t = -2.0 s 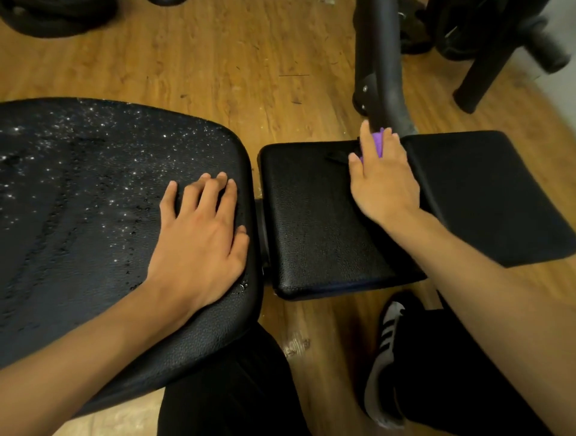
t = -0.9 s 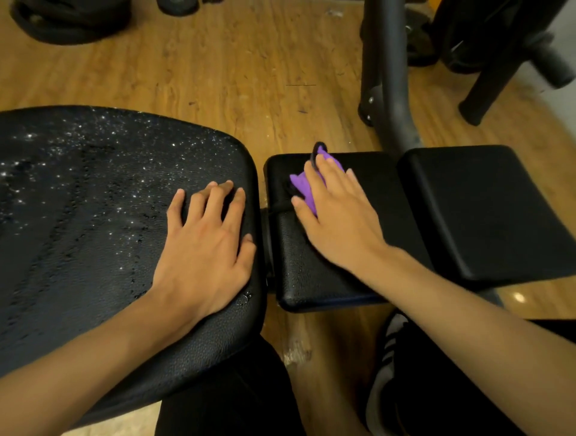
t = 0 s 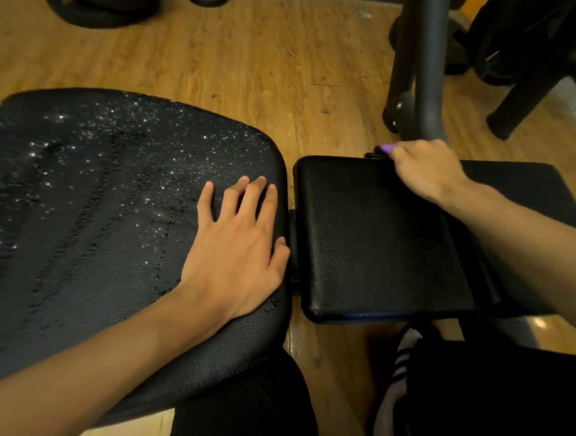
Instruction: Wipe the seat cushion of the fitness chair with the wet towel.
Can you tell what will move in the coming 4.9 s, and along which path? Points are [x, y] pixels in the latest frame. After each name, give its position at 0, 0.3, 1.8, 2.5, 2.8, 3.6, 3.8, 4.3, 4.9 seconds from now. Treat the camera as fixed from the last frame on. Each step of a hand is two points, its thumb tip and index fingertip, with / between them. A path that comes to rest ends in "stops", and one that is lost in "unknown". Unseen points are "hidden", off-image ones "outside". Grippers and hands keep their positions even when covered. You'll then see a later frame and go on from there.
purple towel: [387, 149] [300, 154] [343, 154] [369, 158] [380, 160] [292, 161] [355, 158] [367, 160] [394, 160]
right hand: [393, 149]/[390, 161] [308, 149]/[311, 175] [340, 157]/[328, 161] [335, 151]/[343, 167] [383, 162]/[367, 160] [295, 150]/[303, 163] [359, 155]/[355, 164] [372, 155]/[358, 161] [401, 156]/[392, 166]

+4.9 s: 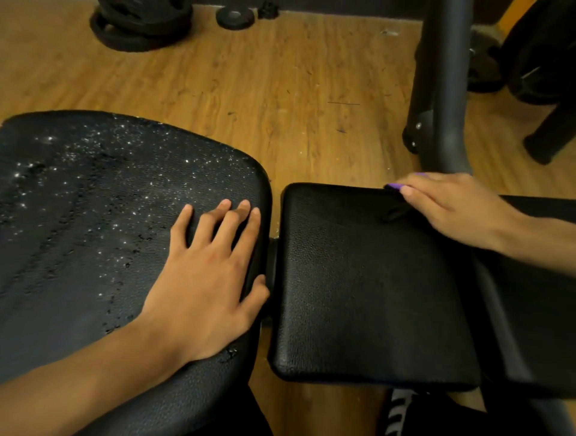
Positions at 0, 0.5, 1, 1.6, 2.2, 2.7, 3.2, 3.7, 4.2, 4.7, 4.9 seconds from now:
purple towel: [397, 186] [409, 184] [404, 187] [377, 190] [354, 165] [416, 189] [378, 184] [386, 183] [378, 182] [393, 183] [306, 172]
right hand: [402, 183]/[396, 192] [407, 183]/[410, 198] [403, 188]/[403, 200] [359, 196]/[349, 175] [331, 171]/[346, 187] [324, 168]/[331, 185] [329, 175]/[338, 184] [333, 178]/[342, 189] [327, 175]/[339, 189] [336, 178]/[346, 192] [298, 188]/[289, 175]

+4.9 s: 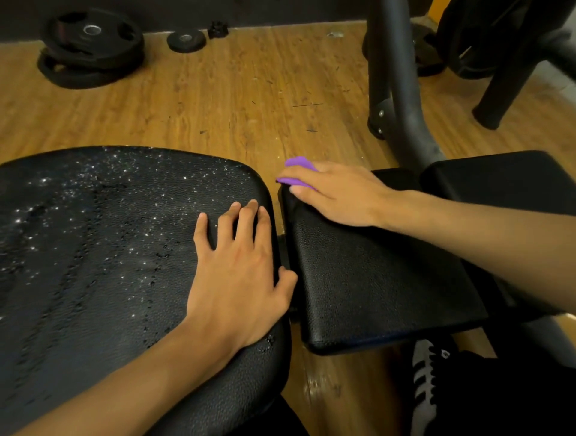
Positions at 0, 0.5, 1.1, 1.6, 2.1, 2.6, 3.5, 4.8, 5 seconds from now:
purple towel: [298, 172] [347, 207] [349, 211] [301, 361] outside [271, 421] [301, 388] [289, 393] outside
left hand: [283, 269]/[256, 220] [284, 266]/[260, 217] [290, 264]/[277, 225] outside/[169, 415] outside outside/[130, 422] outside/[136, 419] outside outside
right hand: [294, 186]/[281, 178] [338, 244]/[318, 203] [324, 243]/[332, 203] [259, 341]/[307, 335] outside [255, 426]/[300, 390] [290, 395]/[347, 392] [274, 399]/[316, 374] outside/[278, 415]

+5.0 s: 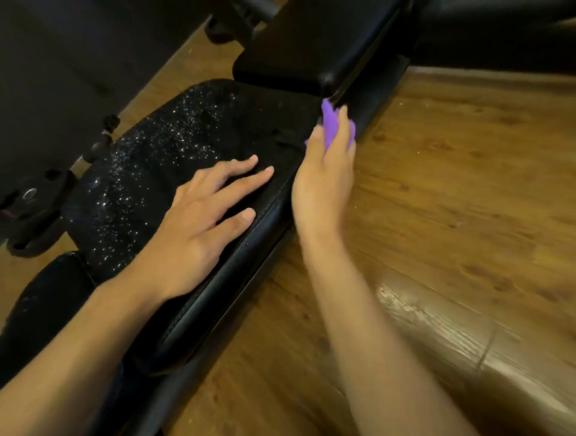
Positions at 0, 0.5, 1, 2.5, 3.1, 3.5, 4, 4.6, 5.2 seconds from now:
purple towel: [333, 127] [326, 140] [320, 133] [301, 156] [313, 139] [207, 295] [182, 331] [225, 259] [321, 139]
left hand: [249, 205]/[269, 167] [250, 203]/[272, 172] [246, 204]/[265, 170] [235, 204]/[257, 171] [240, 203]/[258, 171] [231, 204]/[252, 169] [228, 206]/[248, 174] [229, 211]/[249, 178] [229, 216]/[248, 183]
right hand: [317, 125]/[337, 100] [313, 142]/[339, 113] [308, 149]/[357, 100] [293, 155]/[322, 123] [310, 134]/[334, 108] [185, 293]/[230, 249] [165, 327]/[215, 281] [205, 263]/[248, 226] [317, 137]/[339, 124]

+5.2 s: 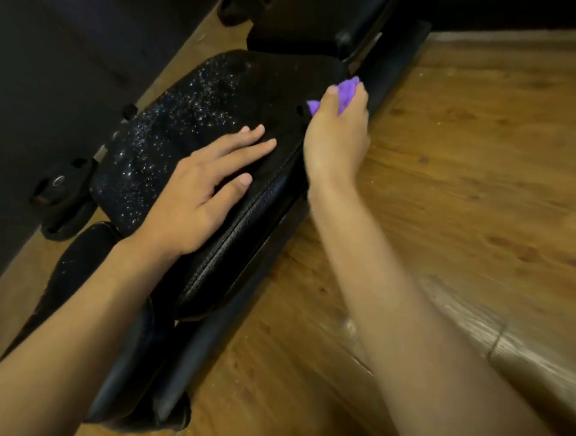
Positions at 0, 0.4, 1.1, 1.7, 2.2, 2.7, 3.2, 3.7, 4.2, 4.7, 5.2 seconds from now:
purple towel: [340, 97] [337, 90] [345, 75] [325, 125] [331, 121] [336, 118] [348, 61] [344, 57] [353, 61] [322, 129] [255, 204]
left hand: [251, 170]/[268, 140] [256, 170]/[271, 138] [257, 165]/[273, 135] [253, 166]/[266, 135] [254, 166]/[266, 136] [250, 169]/[265, 138] [252, 167]/[266, 133] [259, 166]/[268, 134] [257, 165]/[266, 132] [260, 161]/[271, 130] [254, 165]/[266, 136]
right hand: [337, 93]/[359, 82] [334, 78]/[353, 67] [342, 64]/[358, 48] [313, 127]/[343, 107] unknown

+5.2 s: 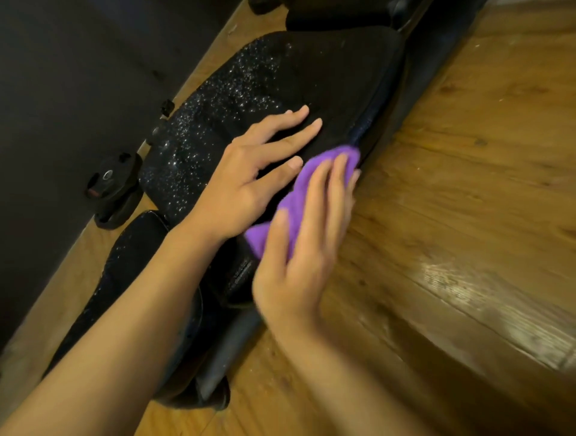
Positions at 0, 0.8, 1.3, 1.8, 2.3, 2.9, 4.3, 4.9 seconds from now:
purple towel: [301, 198] [390, 52] [377, 78] [339, 62] [337, 22] [306, 33] [293, 37] [274, 37]
left hand: [299, 157]/[309, 126] [297, 159]/[308, 127] [303, 157]/[318, 121] [296, 175]/[299, 144] [340, 93]/[312, 80] [343, 72]/[307, 64] [334, 65]/[294, 70] [333, 59]/[291, 64]
right hand: [286, 204]/[325, 166] [387, 46]/[393, 29] [366, 82]/[384, 46] [326, 69]/[317, 73] [330, 33]/[335, 42] [307, 49]/[294, 20] [293, 50]/[279, 29] [273, 49]/[263, 30]

